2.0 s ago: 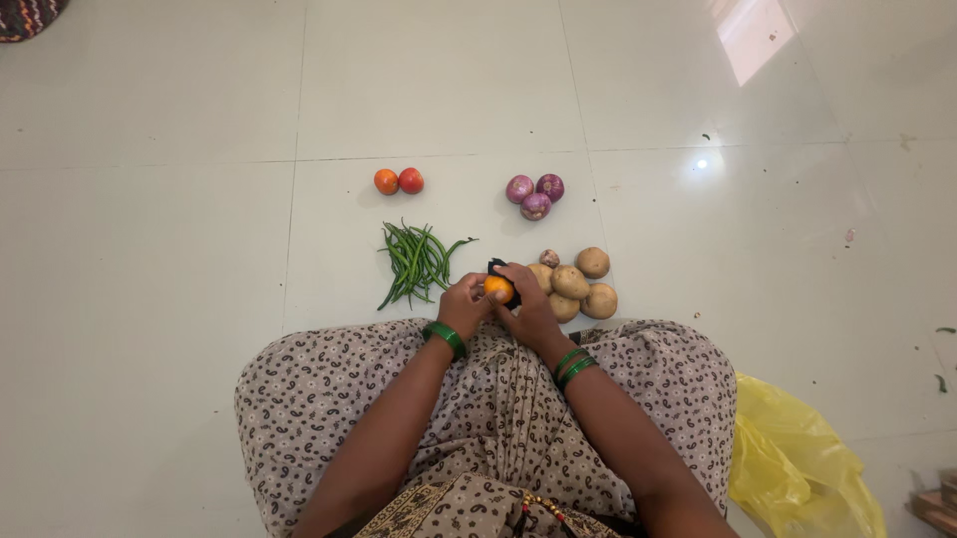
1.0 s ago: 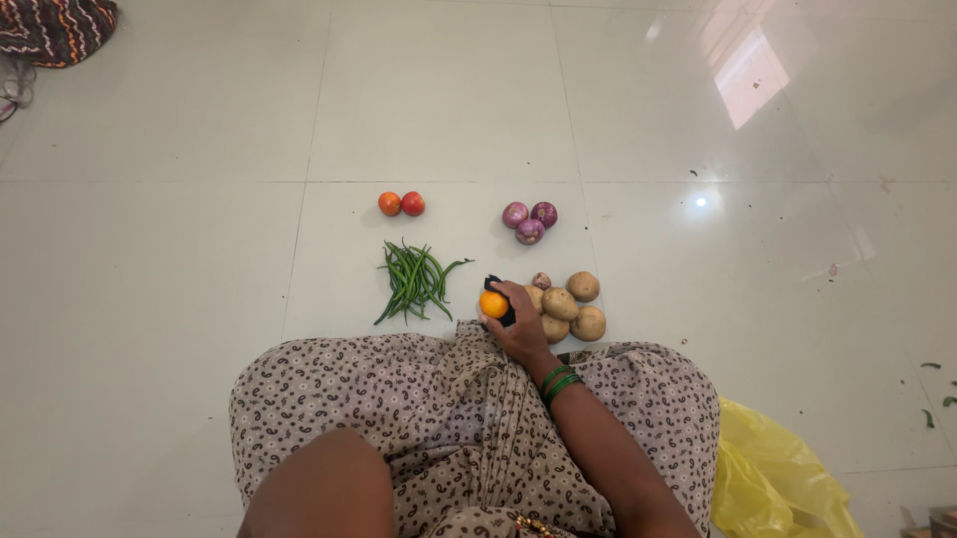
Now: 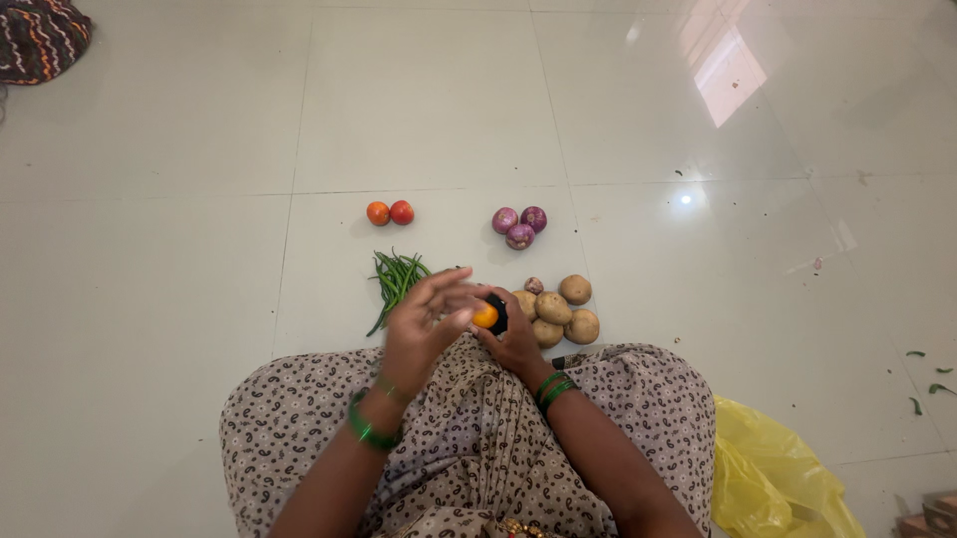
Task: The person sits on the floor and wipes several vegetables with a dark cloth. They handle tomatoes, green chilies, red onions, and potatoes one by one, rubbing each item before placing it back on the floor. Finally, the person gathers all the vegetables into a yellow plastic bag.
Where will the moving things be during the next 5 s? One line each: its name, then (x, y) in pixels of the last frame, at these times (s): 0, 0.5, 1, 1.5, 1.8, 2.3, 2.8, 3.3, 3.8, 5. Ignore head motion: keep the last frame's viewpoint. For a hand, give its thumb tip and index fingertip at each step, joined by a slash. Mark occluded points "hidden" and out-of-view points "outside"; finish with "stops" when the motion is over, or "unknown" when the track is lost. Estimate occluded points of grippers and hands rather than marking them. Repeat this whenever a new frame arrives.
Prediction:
yellow-orange tomato: (484, 315) (468, 307) (471, 308) (480, 299) (467, 297) (475, 290) (458, 292) (472, 287) (468, 285) (472, 293)
dark cloth: (498, 312) (482, 302) (488, 295) (490, 290) (476, 295) (485, 290) (471, 297) (483, 293) stops
left hand: (462, 320)/(462, 283) (487, 317)/(477, 299) (488, 312)/(480, 294) (481, 305)/(477, 282) (471, 304)/(461, 283) (474, 303)/(461, 285) (472, 304)/(452, 285) (474, 300)/(460, 274) (478, 299)/(458, 279) (484, 304)/(467, 279)
right hand: (474, 330)/(492, 289) (475, 318)/(478, 290) (491, 303)/(489, 284) (501, 299)/(494, 275) (486, 302)/(482, 276) (492, 296)/(491, 272) (483, 309)/(475, 283) (490, 300)/(490, 271) stops

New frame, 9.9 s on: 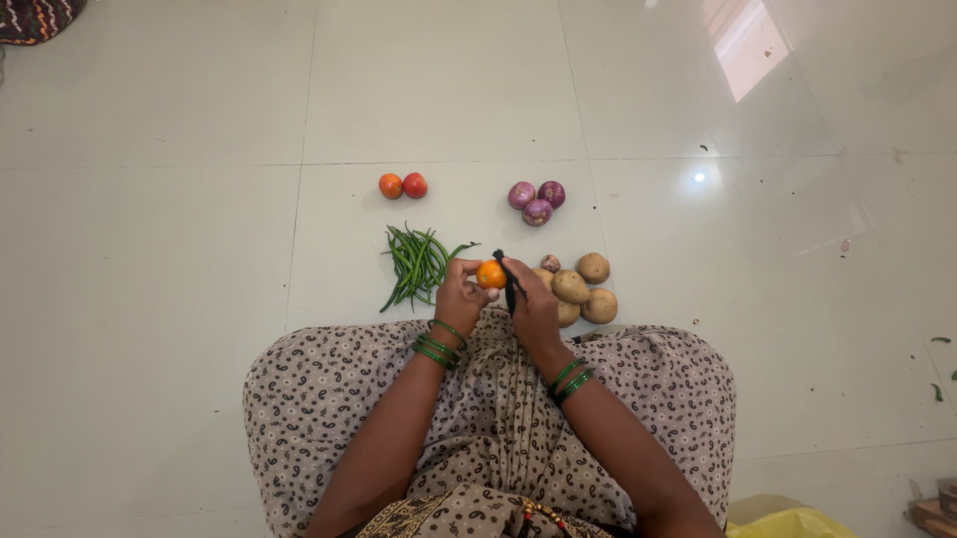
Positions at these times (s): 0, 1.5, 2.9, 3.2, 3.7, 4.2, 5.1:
dark cloth: (508, 282) (506, 287) (501, 291) (495, 295) (494, 297) (497, 295) (507, 299)
right hand: (516, 284)/(507, 258) (507, 285)/(507, 259) (507, 289)/(503, 262) (501, 299)/(494, 271) (500, 300)/(492, 272) (503, 296)/(496, 269) (511, 288)/(506, 260)

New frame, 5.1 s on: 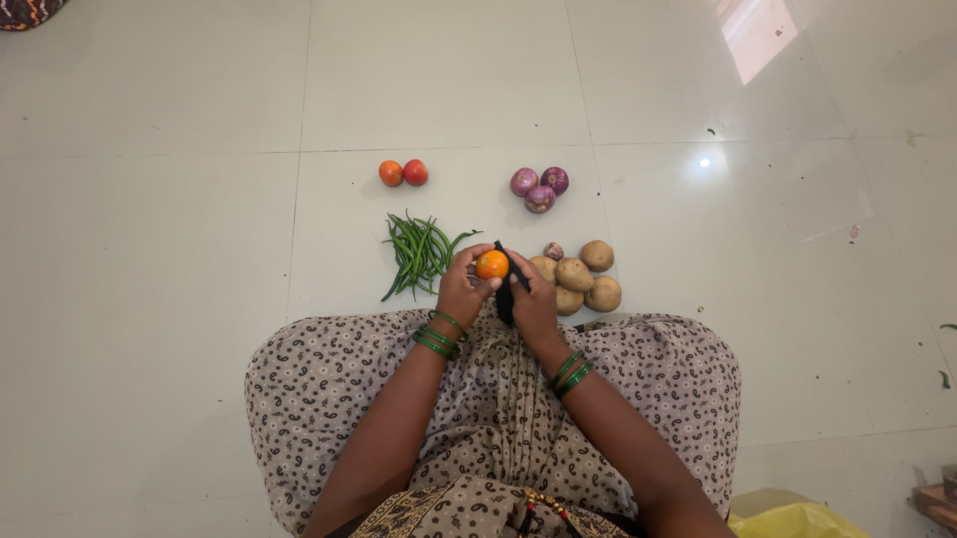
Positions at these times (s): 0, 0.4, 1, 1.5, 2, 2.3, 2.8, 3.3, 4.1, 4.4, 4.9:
yellow-orange tomato: (492, 265) (483, 261) (484, 266) (466, 260) (413, 177) (398, 139) (398, 126) (405, 139) stops
dark cloth: (507, 288) (501, 297) (503, 294) (491, 298) (471, 338) (463, 338) (454, 346) (451, 346) (452, 339) (456, 328) hidden
left hand: (500, 283)/(491, 248) (492, 278)/(478, 244) (492, 280)/(478, 249) (477, 272)/(459, 245) (427, 190)/(401, 171) (408, 155)/(388, 134) (402, 143)/(386, 124) (384, 141)/(381, 123) (399, 149)/(374, 127) (411, 206)/(376, 173) (429, 267)/(394, 241)
right hand: (511, 277)/(505, 249) (502, 285)/(495, 259) (504, 285)/(497, 258) (492, 294)/(484, 269) (481, 343)/(464, 335) (480, 341)/(462, 339) (469, 351)/(456, 344) (467, 350)/(453, 344) (467, 348)/(452, 340) (466, 335)/(457, 324) (771, 389)/(834, 372)

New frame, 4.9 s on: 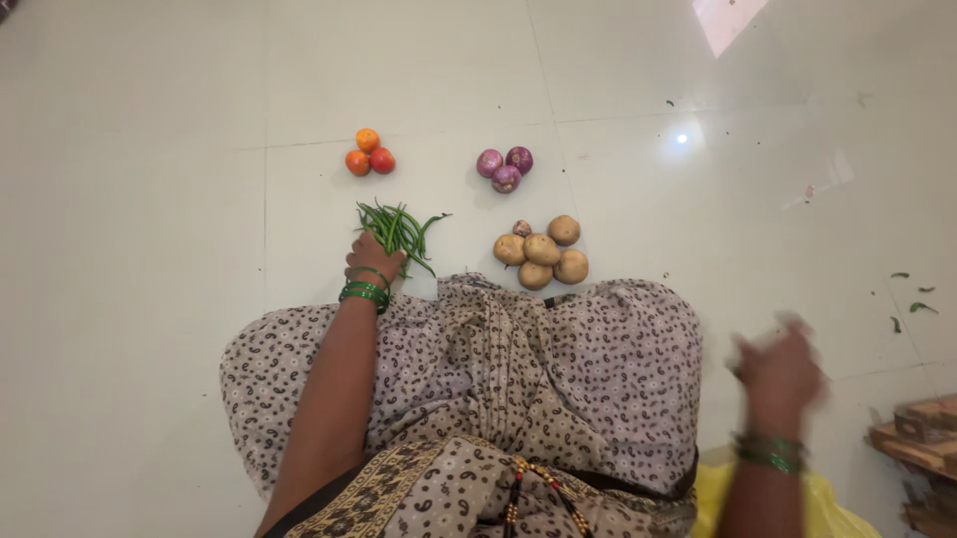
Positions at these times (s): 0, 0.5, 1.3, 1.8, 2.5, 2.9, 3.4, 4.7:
dark cloth: hidden hidden (731, 336) (485, 258) (481, 257) (474, 259) (493, 251) (465, 304)
yellow plastic bag: (792, 507) (770, 481) (718, 378) stops
long curved green chili: hidden hidden hidden hidden (474, 229) (479, 227) (494, 225) (422, 220)
left hand: (405, 256)/(369, 234) (414, 260)/(379, 244) (406, 251)/(385, 240) (407, 241)/(396, 240) (464, 265)/(469, 276) (461, 263)/(463, 273) (472, 260)/(469, 276) (435, 236)/(425, 235)
right hand: (732, 345)/(787, 324) (697, 445)/(708, 462) (732, 307)/(739, 297) (478, 251)/(474, 248) (471, 248)/(477, 234) (462, 254)/(463, 245) (485, 240)/(494, 229) (457, 321)/(457, 303)

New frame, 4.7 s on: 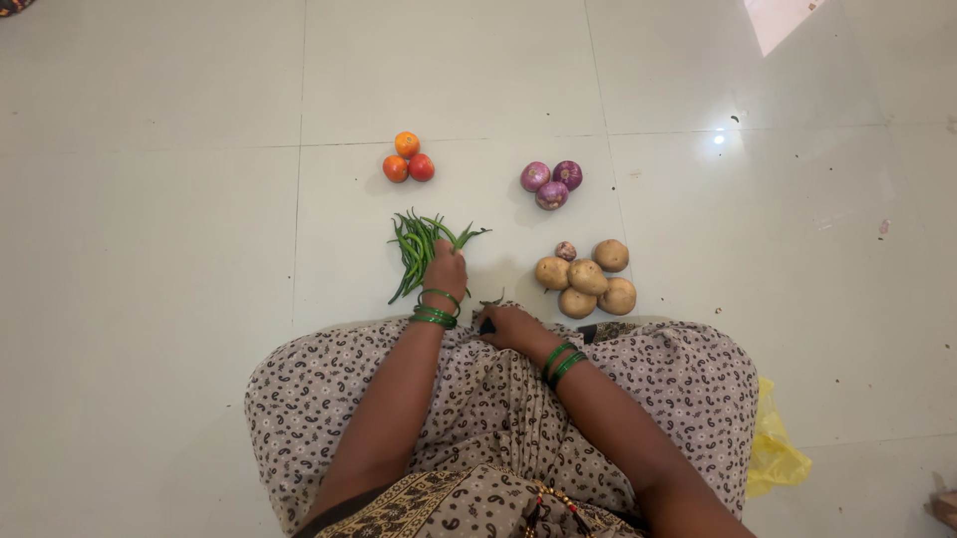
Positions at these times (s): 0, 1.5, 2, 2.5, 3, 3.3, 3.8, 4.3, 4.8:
dark cloth: (487, 324) (504, 301) (518, 296) (509, 296) (504, 298) (505, 298) (504, 297) (513, 268) (500, 257)
green chili with dark stem tip: (468, 236) (480, 259) (464, 245) (501, 260) (494, 245) (508, 260) (497, 253) (486, 248) (495, 246)
slender green chili: hidden (478, 263) (517, 264) (508, 259) (512, 264) (510, 259) (496, 252) (486, 245) (494, 251)
left hand: (461, 251)/(450, 249) (480, 273)/(474, 275) (458, 254)/(469, 266) (492, 266)/(494, 267) (485, 259)/(487, 256) (493, 264)/(496, 260) (486, 263)/(485, 278) (482, 258)/(484, 275) (489, 262)/(490, 277)
right hand: (478, 341)/(480, 322) (488, 281)/(485, 269) (526, 260)/(517, 265) (499, 269)/(497, 272) (493, 274)/(495, 275) (501, 269)/(499, 271) (503, 268)/(501, 260) (513, 267)/(524, 249) (501, 275)/(506, 267)

